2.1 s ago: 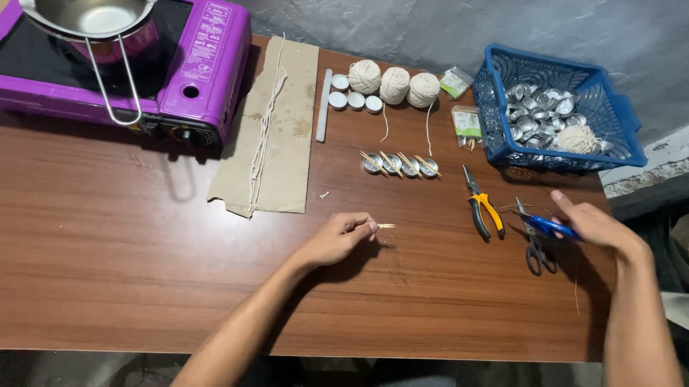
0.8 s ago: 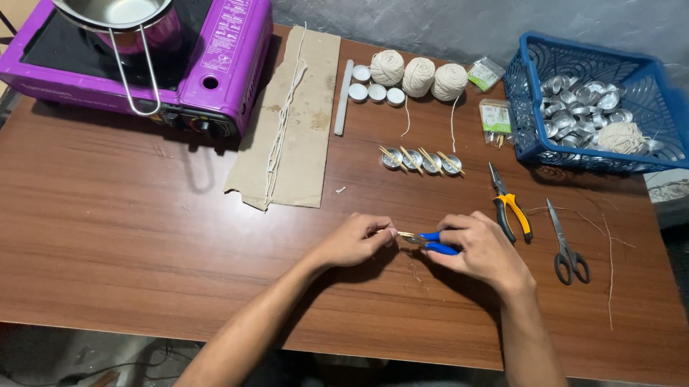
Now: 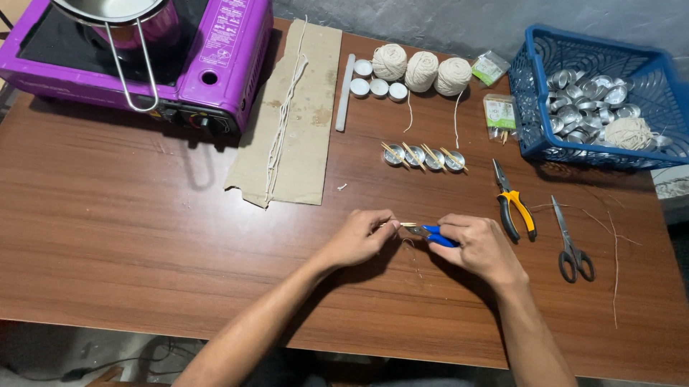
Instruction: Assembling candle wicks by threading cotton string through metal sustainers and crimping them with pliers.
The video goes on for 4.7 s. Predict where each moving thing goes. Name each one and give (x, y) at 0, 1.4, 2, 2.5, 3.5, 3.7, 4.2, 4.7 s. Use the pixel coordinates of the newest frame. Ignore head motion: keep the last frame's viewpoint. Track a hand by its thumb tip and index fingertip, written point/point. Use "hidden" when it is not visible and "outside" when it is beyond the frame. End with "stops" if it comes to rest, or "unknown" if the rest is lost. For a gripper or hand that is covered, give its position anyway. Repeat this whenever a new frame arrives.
blue-handled wire cutters: (434, 234) (580, 196) (584, 206) stops
yellow and black needle-nose pliers: (509, 197) (509, 197) (509, 197) (509, 195) (448, 211) (430, 222) (428, 225) (423, 229)
pair of toothpicks with wick and sustainer: (397, 224) (396, 225) (395, 225) (394, 221) (391, 205) (393, 208) (396, 214) (399, 220)
left hand: (394, 224)/(392, 237) (397, 223)/(392, 240) (395, 223)/(390, 241) (391, 221)/(389, 235) (388, 206)/(389, 221) (391, 207)/(392, 223) (394, 211)/(394, 227) (401, 218)/(398, 234)
right hand: (427, 243)/(445, 246) (564, 193)/(586, 208) (590, 203)/(591, 195) (501, 205)/(517, 186) (443, 229)/(432, 224) (421, 237)/(424, 235) (418, 242)/(419, 236) (413, 245)/(419, 243)

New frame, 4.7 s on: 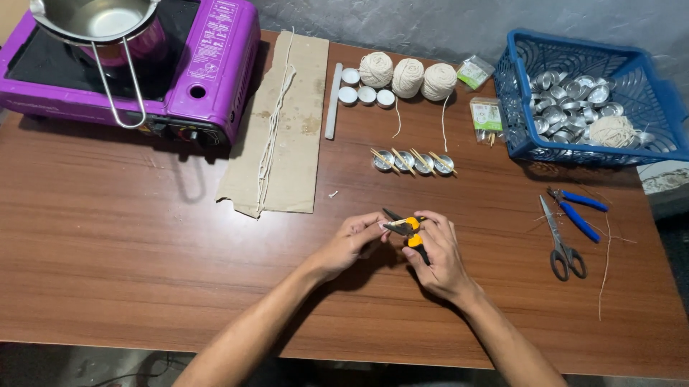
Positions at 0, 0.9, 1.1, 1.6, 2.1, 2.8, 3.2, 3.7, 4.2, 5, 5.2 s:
yellow and black needle-nose pliers: (412, 232) (413, 234) (414, 235) (415, 236) (425, 230) (420, 241) (418, 242) (419, 243) (419, 244) (422, 251) (423, 252)
pair of toothpicks with wick and sustainer: (388, 225) (390, 221) (391, 221) (392, 223) (385, 223) (389, 245) (391, 245) (390, 244) (390, 242) (398, 251) (398, 252)
left hand: (389, 223)/(388, 239) (389, 223)/(390, 239) (387, 221)/(388, 236) (388, 220)/(388, 236) (383, 221)/(382, 238) (389, 239)/(381, 254) (390, 242)/(385, 255) (387, 241)/(384, 255) (388, 241)/(384, 255) (395, 250)/(390, 263) (396, 250)/(390, 263)
right hand: (403, 249)/(409, 247) (404, 249)/(414, 250) (405, 250)/(415, 251) (405, 251)/(416, 251) (414, 247)/(428, 246) (407, 263)/(425, 253) (406, 263)/(423, 255) (408, 262)/(425, 255) (406, 262)/(425, 254) (413, 251)/(416, 230) (413, 250)/(416, 236)

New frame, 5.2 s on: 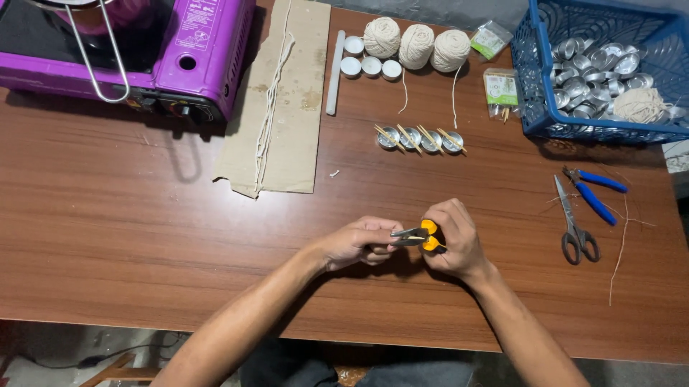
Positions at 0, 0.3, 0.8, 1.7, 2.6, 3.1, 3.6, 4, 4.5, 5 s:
yellow and black needle-nose pliers: (428, 235) (430, 236) (432, 239) (432, 239) (436, 243) (452, 217) (438, 221) (430, 226) stops
pair of toothpicks with wick and sustainer: (403, 236) (404, 239) (404, 244) (405, 245) (410, 257) (405, 222) (406, 221) (410, 227) (415, 232) (415, 233)
left hand: (400, 234)/(394, 248) (400, 235)/(394, 249) (404, 239)/(397, 253) (405, 242)/(397, 257) (408, 253)/(398, 271) (405, 223)/(409, 234) (403, 222)/(412, 230) (405, 224)/(417, 231) (411, 232)/(420, 239) (410, 232)/(419, 239)
right hand: (418, 234)/(422, 219) (420, 235)/(422, 223) (425, 240)/(427, 227) (427, 240)/(424, 222) (427, 237)/(440, 233) (447, 227)/(447, 223) (435, 232)/(435, 231) (430, 236)/(435, 237) stops

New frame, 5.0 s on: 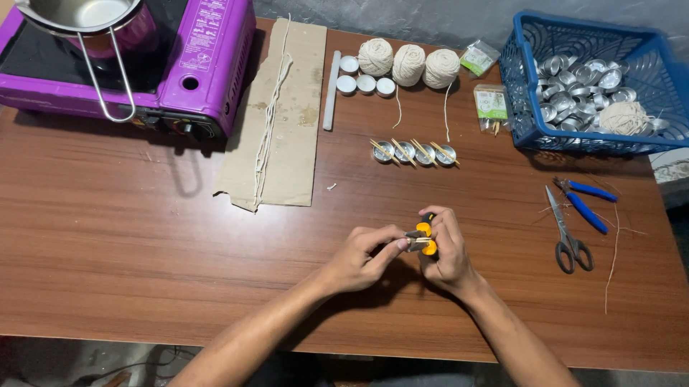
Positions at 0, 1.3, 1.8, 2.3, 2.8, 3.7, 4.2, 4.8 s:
yellow and black needle-nose pliers: (426, 238) (429, 243) (428, 242) (427, 240) (417, 242) (417, 239) (420, 240) (449, 221)
pair of toothpicks with wick and sustainer: (409, 242) (413, 248) (411, 245) (410, 242) (400, 227) (397, 224) (399, 223) (388, 225)
left hand: (404, 241)/(413, 247) (409, 248)/(415, 258) (407, 246)/(411, 258) (405, 243)/(411, 252) (397, 230)/(402, 235) (394, 228)/(398, 238) (395, 227)/(399, 237) (390, 226)/(391, 237)
right hand: (423, 241)/(431, 246) (413, 244)/(417, 227) (421, 245)/(417, 228) (425, 246)/(416, 230) (417, 256)/(402, 239) (418, 256)/(403, 240) (420, 258)/(412, 251) (441, 242)/(420, 224)

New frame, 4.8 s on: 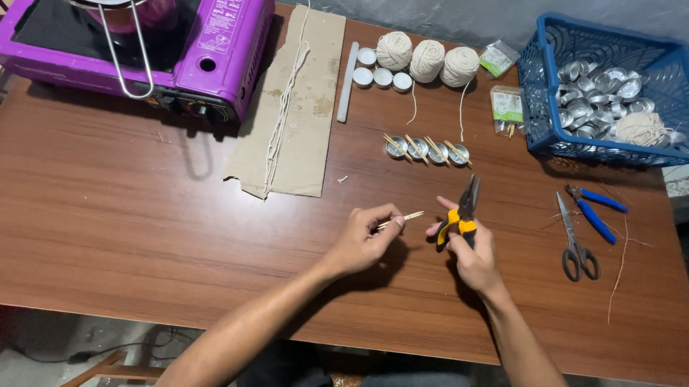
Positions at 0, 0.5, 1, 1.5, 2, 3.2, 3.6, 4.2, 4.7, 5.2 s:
left hand: (402, 220)/(403, 232) (388, 221)/(378, 232) (394, 225)/(383, 238) (398, 228)/(384, 240) (397, 229)/(386, 239) (397, 226)/(384, 240) stops
right hand: (452, 240)/(431, 221) (464, 223)/(460, 200) (457, 228)/(446, 208) (456, 229)/(445, 210) (457, 226)/(445, 211) (459, 228)/(449, 213) (458, 228)/(450, 211) (460, 230)/(452, 210) (462, 223)/(453, 208) (464, 226)/(454, 210)

